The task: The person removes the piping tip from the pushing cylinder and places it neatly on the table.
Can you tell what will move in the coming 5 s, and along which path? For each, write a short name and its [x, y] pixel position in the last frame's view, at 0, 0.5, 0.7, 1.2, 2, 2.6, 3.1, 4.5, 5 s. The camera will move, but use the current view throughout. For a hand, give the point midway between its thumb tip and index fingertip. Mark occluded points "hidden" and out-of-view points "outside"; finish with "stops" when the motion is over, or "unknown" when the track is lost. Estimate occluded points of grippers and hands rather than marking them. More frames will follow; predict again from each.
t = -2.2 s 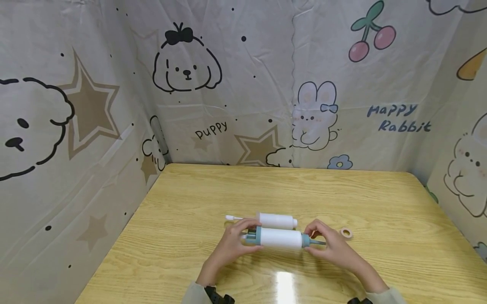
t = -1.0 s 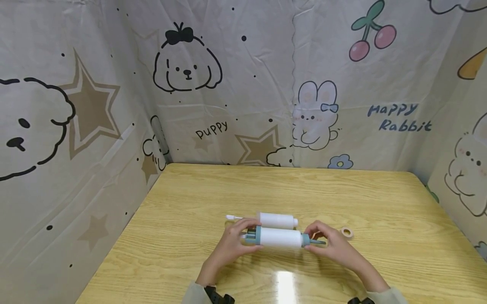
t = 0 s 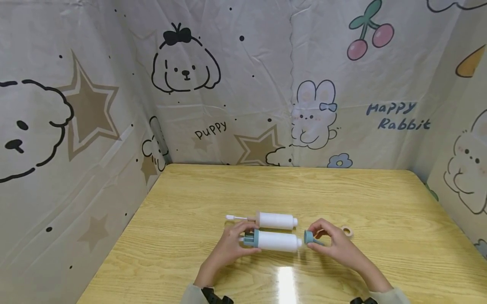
teal screw ring: [308, 237] [308, 238] [308, 238] [308, 239] [300, 238] [284, 242] [281, 244] stops
teal piping tip: [317, 241] [317, 242] [317, 242] [316, 243] [309, 241] [293, 245] [290, 247] [285, 245] [277, 245]
left hand: [259, 237] [261, 240] [260, 241] [260, 241] [264, 232] [277, 241] stops
right hand: [305, 236] [305, 236] [305, 237] [305, 237] [297, 236] [282, 241] [280, 242] [288, 242] [286, 242]

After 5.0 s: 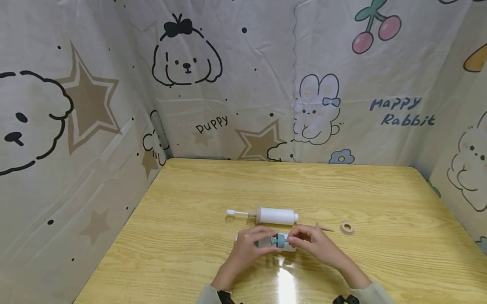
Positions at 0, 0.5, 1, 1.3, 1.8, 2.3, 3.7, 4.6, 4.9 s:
teal screw ring: [281, 241] [279, 237] [280, 237] [283, 237] [290, 234] [302, 235] [336, 238] [359, 243] [358, 243]
teal piping tip: [278, 241] [277, 236] [276, 237] [277, 238] [275, 235] [276, 233] [305, 238] [321, 240] [324, 241]
left hand: [278, 239] [275, 235] [275, 235] [276, 236] [272, 235] [275, 232] [304, 237] [319, 239] [322, 239]
right hand: [287, 238] [281, 231] [278, 234] [282, 235] [288, 232] [299, 232] [333, 236] [355, 238] [354, 239]

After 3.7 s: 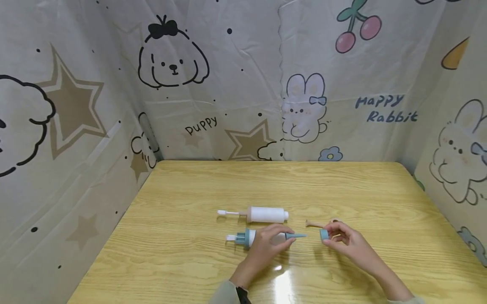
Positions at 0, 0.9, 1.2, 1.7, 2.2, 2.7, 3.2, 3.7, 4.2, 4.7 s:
teal screw ring: [324, 235] [346, 238] [345, 239] [348, 243] [351, 246] stops
teal piping tip: [294, 236] [310, 237] [312, 237] [314, 239] [314, 240] [319, 242] [323, 244] [321, 249] stops
left hand: [293, 235] [307, 236] [310, 236] [311, 238] [312, 239] [317, 240] [321, 243] [318, 247] stops
right hand: [321, 233] [342, 234] [342, 235] [343, 243] [344, 245] stops

